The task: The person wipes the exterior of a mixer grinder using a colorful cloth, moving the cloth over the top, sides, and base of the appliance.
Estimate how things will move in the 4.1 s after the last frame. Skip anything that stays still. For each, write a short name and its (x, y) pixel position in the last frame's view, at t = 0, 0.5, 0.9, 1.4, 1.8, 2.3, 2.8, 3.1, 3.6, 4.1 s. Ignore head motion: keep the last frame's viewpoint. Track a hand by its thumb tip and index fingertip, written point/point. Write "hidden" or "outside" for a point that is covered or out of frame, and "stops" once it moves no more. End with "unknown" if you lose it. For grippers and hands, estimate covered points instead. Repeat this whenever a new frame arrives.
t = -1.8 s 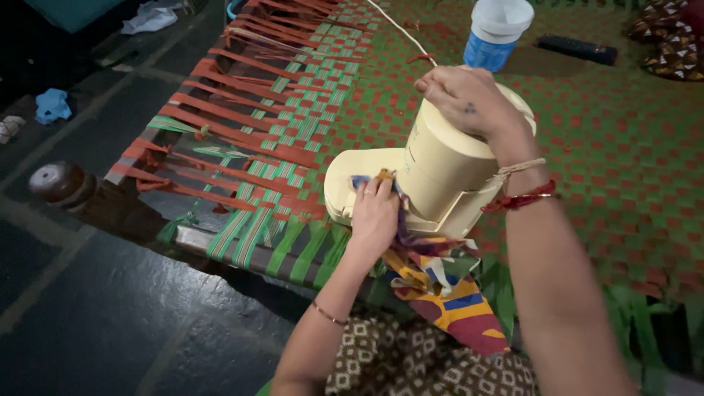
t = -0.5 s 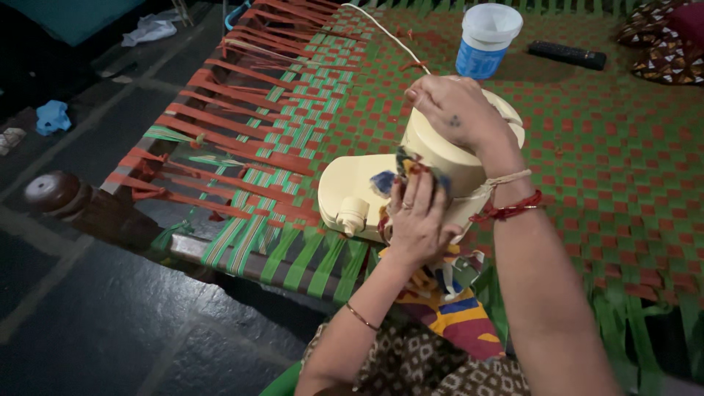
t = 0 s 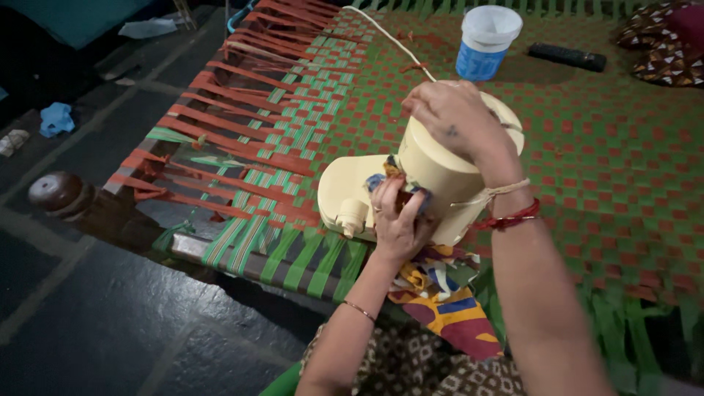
colorful patterned cloth: (431, 275) (431, 272) (430, 271) (432, 271) (432, 270) (422, 260) (425, 264) (423, 266) (437, 274) (456, 288)
left hand: (432, 213)/(421, 192) (428, 209)/(421, 191) (425, 209)/(419, 190) (425, 210)/(418, 190) (393, 177)/(388, 158) (387, 126)/(399, 114) (395, 146)/(388, 150) (387, 153)/(384, 151) (392, 191)/(386, 179) (448, 246)/(449, 224)

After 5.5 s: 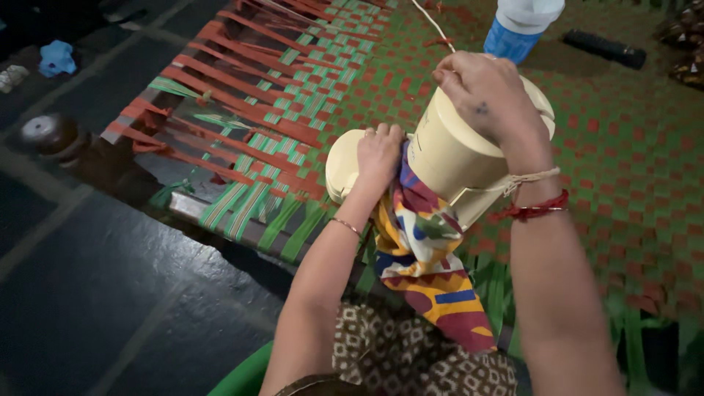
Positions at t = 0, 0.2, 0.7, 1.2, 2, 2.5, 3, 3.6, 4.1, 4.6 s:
colorful patterned cloth: (424, 244) (430, 248) (439, 243) (424, 220) (420, 242) (408, 228) (403, 228) (417, 252) (431, 262) (444, 257)
left hand: (399, 138)/(395, 136) (396, 160)/(398, 150) (404, 155)/(408, 148) (445, 80)/(451, 77) (437, 119)/(436, 116) (374, 113)/(360, 122) (346, 137)/(338, 138) (374, 163)/(366, 163) (403, 176)/(406, 170) (462, 155)/(465, 151)
right hand: (441, 73)/(444, 73) (441, 74)/(445, 74) (444, 72)/(448, 71) (444, 93)/(450, 37) (449, 116)/(452, 66) (443, 89)/(446, 83) (443, 68)/(448, 68) (441, 71)/(446, 69) (443, 72)/(446, 71) (447, 68)/(451, 69)

